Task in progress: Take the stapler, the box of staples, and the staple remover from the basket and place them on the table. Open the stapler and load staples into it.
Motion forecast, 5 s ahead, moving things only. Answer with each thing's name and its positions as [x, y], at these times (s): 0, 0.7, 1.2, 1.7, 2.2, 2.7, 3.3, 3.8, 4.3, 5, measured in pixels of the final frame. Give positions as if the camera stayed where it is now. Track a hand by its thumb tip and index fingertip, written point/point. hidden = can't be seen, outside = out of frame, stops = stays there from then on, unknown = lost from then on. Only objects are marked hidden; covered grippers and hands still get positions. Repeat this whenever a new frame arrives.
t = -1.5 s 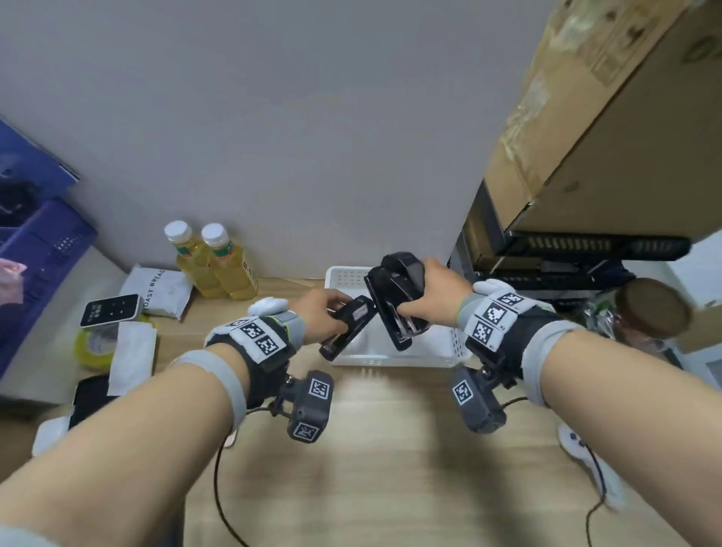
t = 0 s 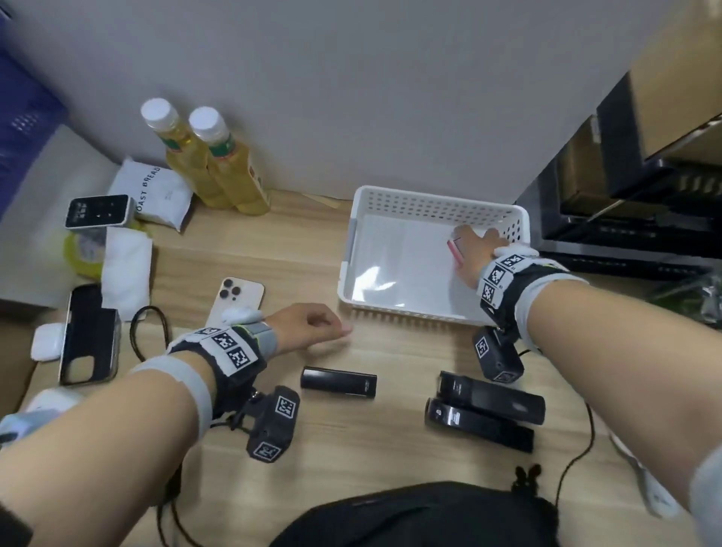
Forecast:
small black stapler: [338, 382] [351, 361] [354, 349] [361, 354] [361, 354] [361, 354] [352, 346] [356, 360] [352, 372] [339, 408]
large glossy black stapler: [479, 426] hidden hidden [478, 521] [462, 475] [477, 493] stops
red and white staple box: [457, 249] [358, 422] [340, 413] [343, 414] [343, 414] [343, 414] [343, 414] [343, 414] [343, 414] [353, 393]
left hand: [352, 328]/[341, 333] [344, 355]/[338, 353] [339, 320]/[343, 326] [349, 458]/[322, 403] [329, 365]/[309, 333] [301, 340]/[301, 318] [331, 357]/[337, 327] [332, 362]/[329, 356] [328, 362]/[326, 352] [339, 407]/[343, 387]
right hand: [461, 259]/[461, 239] [364, 441]/[352, 409] [337, 434]/[332, 388] [466, 476]/[470, 437] [453, 437]/[465, 384] [436, 404]/[448, 354] [328, 351]/[328, 329] [423, 345]/[427, 341] [393, 362]/[392, 354] [370, 391]/[371, 378]

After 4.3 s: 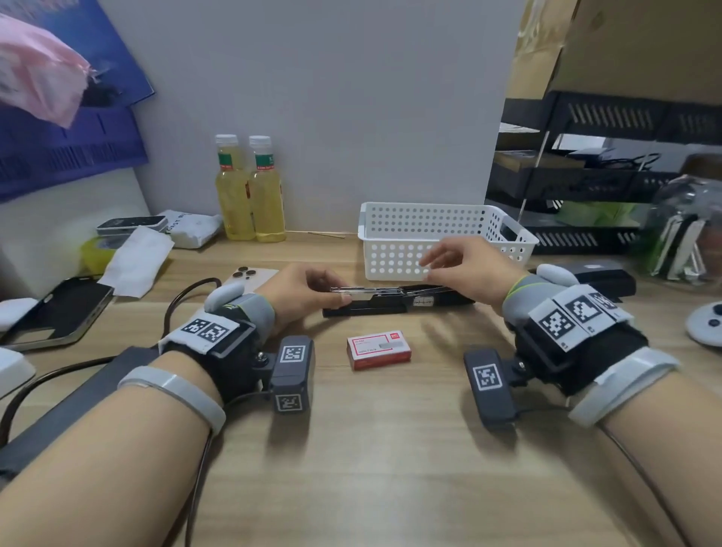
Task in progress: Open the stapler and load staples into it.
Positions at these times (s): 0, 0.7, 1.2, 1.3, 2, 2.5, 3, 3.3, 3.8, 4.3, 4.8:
red and white staple box: [378, 350] [386, 329] [394, 330] [403, 328] [421, 326] stops
cardboard tray of staples: hidden hidden [358, 325] [361, 329] [366, 334] [374, 335] [368, 339] stops
silver staple strips: hidden hidden hidden hidden hidden hidden [377, 296] [361, 286] [339, 261] [341, 273] [342, 275]
left hand: [353, 300]/[349, 293] [372, 342]/[374, 320] [376, 341]/[378, 316] [370, 342]/[370, 318] [371, 333]/[380, 319] [368, 337]/[372, 324] [370, 307]/[370, 301] [356, 284]/[360, 277] [335, 266]/[341, 257] [342, 284]/[338, 266] [339, 278]/[336, 266]
right hand: [424, 274]/[421, 267] [405, 330]/[403, 316] [409, 331]/[400, 317] [421, 328]/[405, 317] [433, 317]/[419, 308] [412, 293]/[400, 290] [388, 302]/[382, 292] [362, 290]/[364, 279] [338, 265]/[344, 260] [347, 273]/[346, 267] [349, 277]/[344, 271]

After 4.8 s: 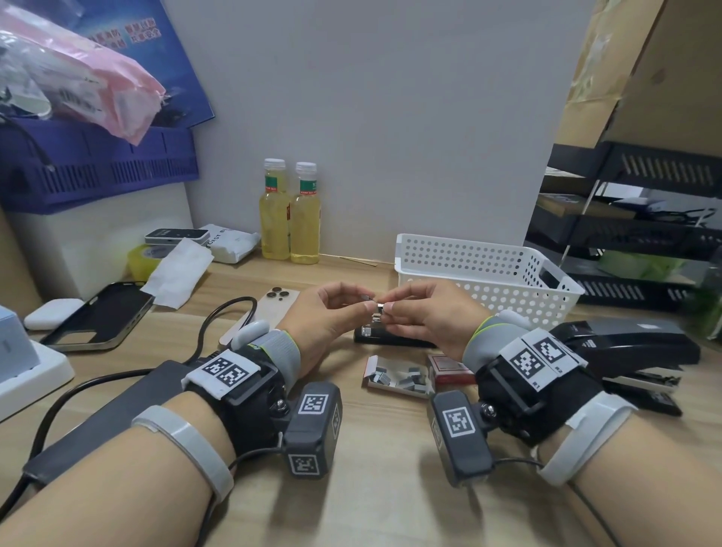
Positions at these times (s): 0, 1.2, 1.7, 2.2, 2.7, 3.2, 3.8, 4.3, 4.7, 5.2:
silver staple strips: [379, 308] [354, 295] [354, 296] [354, 297] [361, 298] [355, 295] [357, 299] [359, 298] [366, 298] [364, 296]
left hand: [376, 311]/[373, 298] [347, 294]/[345, 290] [348, 296]/[345, 291] [349, 296]/[347, 291] [353, 297]/[351, 292] [356, 296]/[351, 290] stops
right hand: [386, 311]/[382, 304] [370, 312]/[372, 312] [370, 308]/[374, 310] [370, 312]/[373, 311] [373, 281]/[371, 293] [382, 302]/[383, 300] [381, 313]/[379, 313] [387, 292]/[381, 310] [372, 312]/[367, 297] [392, 304]/[392, 302]

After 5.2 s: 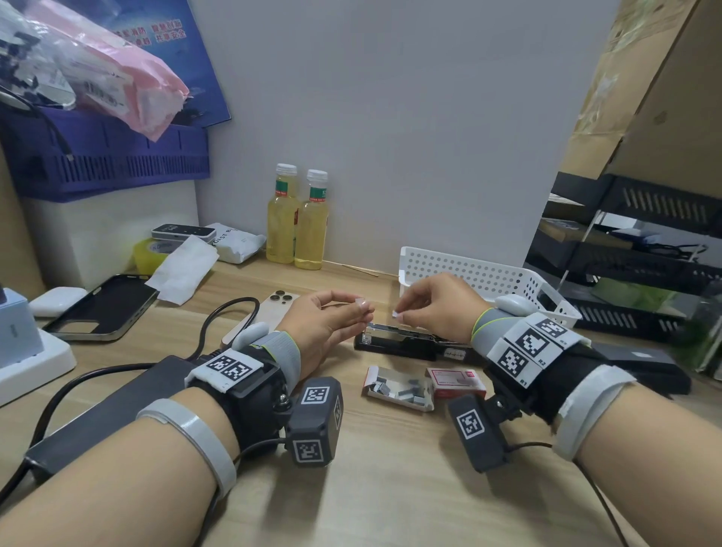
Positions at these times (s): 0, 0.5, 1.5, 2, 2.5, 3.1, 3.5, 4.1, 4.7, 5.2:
silver staple strips: [369, 306] [369, 304] [378, 309] [365, 302] [368, 307] [378, 310] [383, 319] [412, 331] [406, 333] hidden
left hand: [366, 306]/[360, 300] [368, 312]/[362, 301] [368, 304]/[367, 301] [364, 302]/[364, 301] [368, 301]/[367, 302] [374, 311]/[377, 306] [386, 321]/[380, 311] [375, 325]/[375, 313] [373, 330]/[378, 326] [363, 324]/[366, 324]
right hand: [395, 315]/[396, 314] [395, 332]/[396, 328] [378, 311]/[379, 308] [404, 332]/[406, 328] [400, 334]/[404, 329] [403, 300]/[398, 310] [378, 321]/[385, 313] [416, 336]/[417, 329] [412, 337]/[413, 331] [463, 357]/[458, 344]

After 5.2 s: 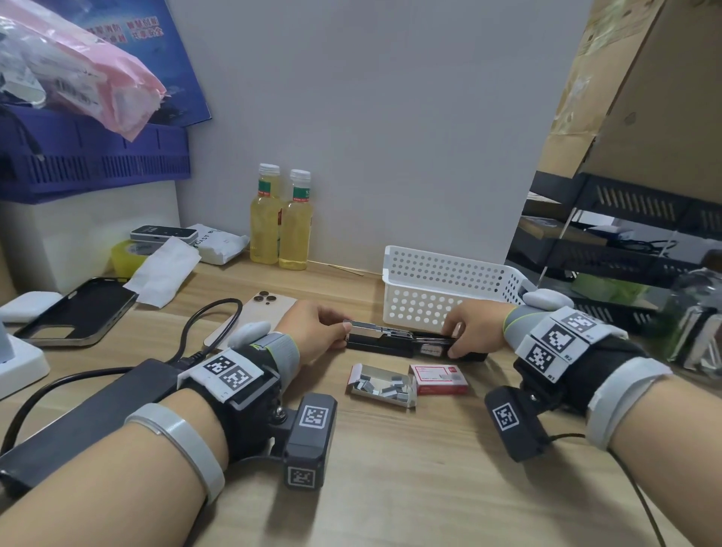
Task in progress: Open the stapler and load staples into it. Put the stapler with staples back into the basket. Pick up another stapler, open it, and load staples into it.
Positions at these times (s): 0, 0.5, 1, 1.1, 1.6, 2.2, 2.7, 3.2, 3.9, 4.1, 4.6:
small black stapler: [389, 341] [386, 330] [384, 335] [383, 334] [375, 338] [420, 236] [421, 271] [415, 278] [427, 280] stops
large glossy black stapler: [616, 367] [616, 367] [616, 367] [616, 367] [616, 367] [616, 367] [616, 367] [616, 367] [616, 367] [617, 395] [510, 378]
red and white staple box: [439, 379] [439, 379] [439, 379] [439, 379] [439, 379] [439, 379] [439, 379] [439, 379] [509, 413] [547, 436] [543, 432]
cardboard tray of staples: [381, 386] [381, 386] [381, 386] [381, 386] [381, 386] [381, 386] [381, 386] [381, 386] [468, 429] [513, 457] [512, 459]
left hand: [348, 323]/[351, 323] [343, 324]/[346, 322] [346, 324]/[350, 323] [346, 321]/[351, 324] [347, 309]/[343, 311] [340, 276]/[346, 284] [377, 287]/[381, 290] [383, 344]/[388, 332] [457, 432]/[505, 406] [490, 436]/[541, 425] [419, 342]/[428, 328]
right hand: [446, 353]/[442, 341] [450, 328]/[441, 318] [413, 308]/[412, 281] [386, 306]/[388, 282] [365, 351]/[361, 322] [405, 247]/[412, 230] [412, 279]/[424, 273] [427, 274]/[421, 274] [521, 306]/[502, 314] [596, 375]/[571, 358] [489, 353]/[473, 338]

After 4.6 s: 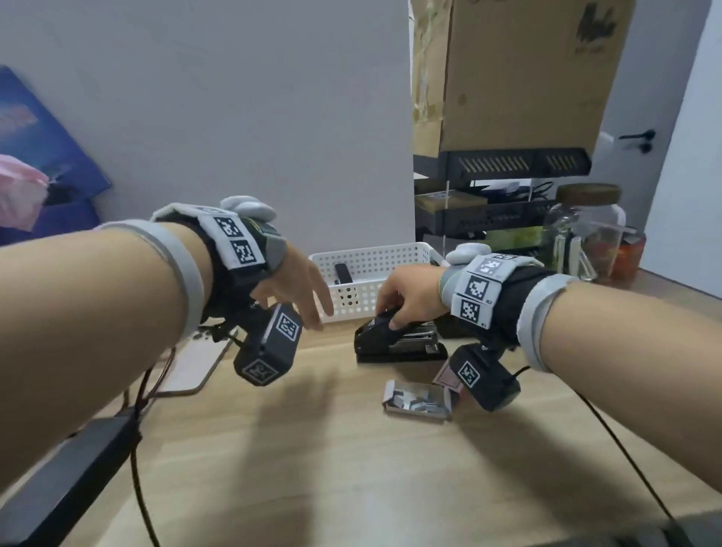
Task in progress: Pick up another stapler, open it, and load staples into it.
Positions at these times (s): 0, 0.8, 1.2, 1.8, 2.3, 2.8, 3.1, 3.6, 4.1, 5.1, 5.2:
large glossy black stapler: [399, 339] [379, 332] [375, 335] [348, 324] stops
short silver staple strips: hidden hidden hidden hidden [434, 395] [412, 360] [403, 350] [389, 354] stops
left hand: [321, 333]/[334, 319] [348, 338]/[347, 327] [350, 343]/[349, 330] [406, 373]/[414, 366] [437, 407]/[440, 390] [406, 366]/[407, 365] [403, 352]/[405, 351] [384, 356]/[392, 345] [387, 358]/[394, 349] [389, 348]/[393, 348] [389, 348]/[393, 349]
right hand: [389, 324]/[378, 315] [380, 324]/[380, 319] [421, 347]/[412, 340] [413, 338]/[409, 344] [418, 339]/[410, 343] [413, 340]/[408, 345] [402, 350]/[401, 338] [416, 325]/[415, 323] [416, 331]/[415, 333] stops

